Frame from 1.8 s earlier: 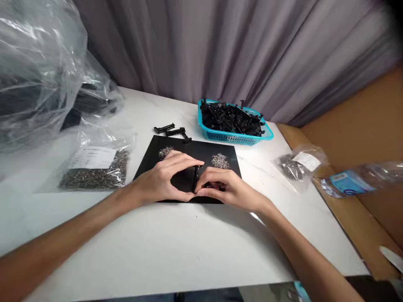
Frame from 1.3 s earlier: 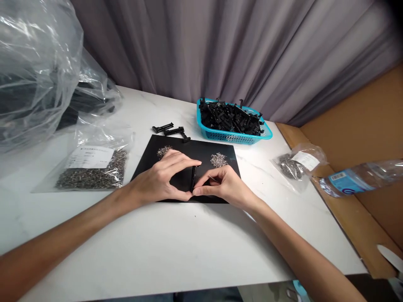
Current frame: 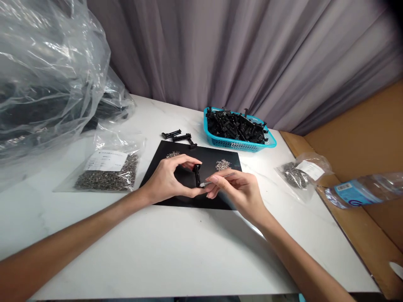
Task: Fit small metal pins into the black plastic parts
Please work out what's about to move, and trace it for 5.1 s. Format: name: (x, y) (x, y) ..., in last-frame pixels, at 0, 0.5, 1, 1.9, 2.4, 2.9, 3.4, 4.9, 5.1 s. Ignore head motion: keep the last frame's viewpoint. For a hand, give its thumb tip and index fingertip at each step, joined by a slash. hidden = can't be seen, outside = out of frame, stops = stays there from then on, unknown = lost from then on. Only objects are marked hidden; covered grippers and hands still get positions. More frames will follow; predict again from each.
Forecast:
black plastic part: (197, 176) (199, 176) (208, 151) (201, 177) (200, 191) (232, 137) hidden hidden hidden
black plastic part: (181, 138) (181, 138) (181, 138) (181, 138) (181, 138) (181, 138) (180, 137) (199, 180) (199, 178)
thin metal tweezers: (210, 183) (237, 163) (233, 163) (225, 164) hidden hidden hidden (226, 190) (225, 186)
left hand: (201, 189)/(202, 166) (202, 189)/(202, 167) (201, 174)/(197, 151) (201, 191)/(207, 174) (202, 193)/(204, 179) (185, 154)/(185, 145) (185, 149)/(181, 143) (200, 195)/(206, 169) (197, 189)/(205, 166)
right hand: (213, 178)/(209, 183) (236, 156)/(228, 173) (210, 162)/(208, 160) (210, 172)/(210, 163) (209, 177)/(206, 170) (233, 138)/(228, 137) (240, 125)/(239, 116) (214, 190)/(210, 185) (214, 189)/(211, 185)

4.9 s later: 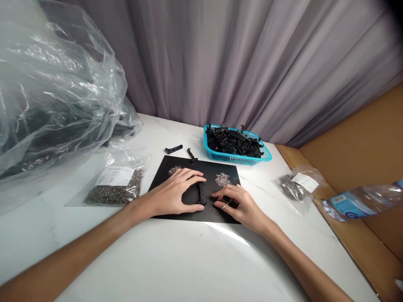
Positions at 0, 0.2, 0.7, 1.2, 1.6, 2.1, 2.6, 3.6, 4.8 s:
black plastic part: (201, 193) (202, 191) (198, 181) (203, 184) (207, 184) (208, 190) (209, 192) (212, 196) (212, 197)
thin metal tweezers: (227, 203) (227, 200) (223, 199) (221, 196) (225, 194) (224, 193) (226, 189) (224, 186) (216, 195)
left hand: (202, 208)/(208, 183) (200, 202)/(207, 180) (203, 196)/(200, 173) (203, 174)/(212, 176) (207, 180)/(216, 178) (210, 205)/(208, 181) (211, 208)/(212, 180) (214, 213)/(212, 186) (211, 211)/(211, 187)
right hand: (216, 204)/(212, 198) (216, 203)/(213, 198) (219, 199)/(215, 201) (219, 197)/(214, 197) (219, 195)/(220, 199) (223, 193)/(218, 194) (226, 189)/(223, 191) (219, 185)/(217, 187) (218, 192)/(211, 191)

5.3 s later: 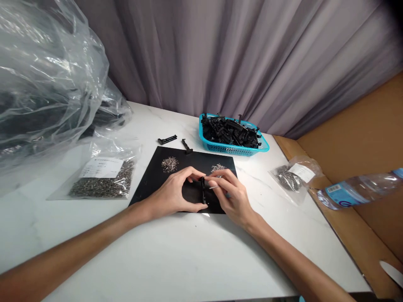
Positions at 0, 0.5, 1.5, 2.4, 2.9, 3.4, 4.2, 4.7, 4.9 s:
black plastic part: (203, 190) (203, 191) (198, 179) (162, 142) (188, 172) (193, 177) stops
thin metal tweezers: (212, 188) (215, 178) (236, 168) (183, 178) (204, 183) (204, 186) stops
left hand: (205, 205)/(204, 181) (205, 206)/(205, 182) (202, 193)/(200, 170) (173, 149)/(159, 135) (188, 187)/(193, 161) (192, 190)/(198, 165) (193, 189)/(198, 164) (194, 190)/(200, 168) (193, 190)/(199, 168)
right hand: (214, 184)/(204, 180) (219, 175)/(217, 180) (235, 165)/(225, 174) (179, 175)/(174, 178) (200, 182)/(201, 185) (197, 188)/(199, 188) (204, 187)/(201, 189) (200, 188)/(199, 191) (200, 188)/(196, 192)

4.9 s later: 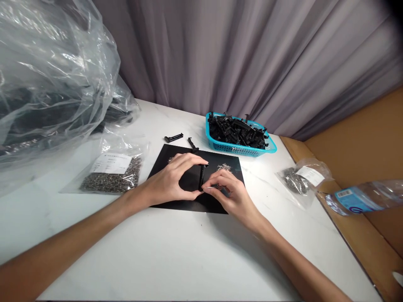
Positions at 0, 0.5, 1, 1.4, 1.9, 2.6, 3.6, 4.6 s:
thin metal tweezers: (212, 186) (212, 185) (212, 188) (212, 187) (212, 189) (216, 190) (220, 185) (243, 170)
left hand: (200, 188)/(207, 166) (200, 187)/(207, 165) (200, 189)/(207, 166) (200, 188)/(207, 164) (201, 187)/(208, 165) (202, 190)/(212, 171) (203, 195)/(204, 168) (204, 195)/(202, 172)
right hand: (206, 187)/(203, 191) (208, 184)/(205, 188) (205, 188)/(203, 193) (207, 187)/(205, 192) (209, 189)/(203, 192) (205, 198)/(209, 193) (226, 173)/(217, 188) (250, 160)/(239, 178)

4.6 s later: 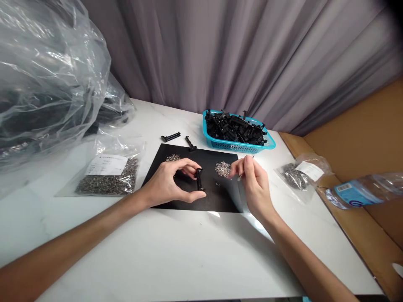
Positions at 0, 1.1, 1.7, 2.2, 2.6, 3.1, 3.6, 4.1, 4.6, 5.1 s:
black plastic part: (199, 180) (247, 113) hidden hidden hidden hidden hidden hidden hidden hidden
black plastic part: (171, 137) (166, 136) (164, 138) (183, 157) (194, 173) (198, 170) (202, 178) (207, 184) (210, 186) (212, 187)
thin metal tweezers: (241, 168) hidden hidden (226, 186) (224, 198) (219, 193) (220, 194) (222, 192) (224, 188) (220, 185)
left hand: (202, 195)/(200, 171) (166, 144)/(169, 143) (165, 146)/(168, 145) (182, 160)/(177, 164) (192, 179)/(202, 171) (205, 174)/(204, 165) (207, 173)/(206, 180) (208, 200)/(205, 198) (213, 204)/(211, 170) (215, 205)/(213, 170)
right hand: (248, 157)/(237, 177) (245, 115)/(249, 114) (216, 196)/(210, 184) (219, 185)/(217, 188) (221, 183)/(218, 185) (219, 183)/(215, 185) (220, 185)/(216, 182) (220, 182)/(217, 183) (223, 178)/(219, 180) (218, 176)/(217, 177)

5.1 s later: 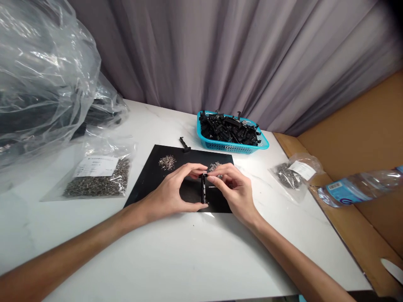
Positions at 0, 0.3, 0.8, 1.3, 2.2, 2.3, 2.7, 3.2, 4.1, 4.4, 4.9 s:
thin metal tweezers: (213, 186) (212, 187) (211, 188) (210, 193) (212, 192) (212, 192) (210, 196) (209, 201) (226, 179) (215, 178) (211, 180)
left hand: (208, 206)/(206, 172) (208, 207)/(204, 166) (208, 209)/(205, 168) (205, 210)/(205, 170) (207, 213)/(205, 170) (207, 213)/(205, 171) (207, 212)/(206, 173) (204, 210)/(206, 177) (203, 206)/(210, 180) (204, 208)/(206, 182) (206, 209)/(206, 183)
right hand: (211, 177)/(209, 178) (211, 177)/(209, 178) (211, 178)/(210, 180) (211, 184)/(207, 185) (213, 182)/(213, 183) (213, 182)/(212, 184) (213, 184)/(213, 188) (211, 189)/(205, 189) (227, 173)/(221, 179) (222, 174)/(218, 178) (218, 177)/(213, 182)

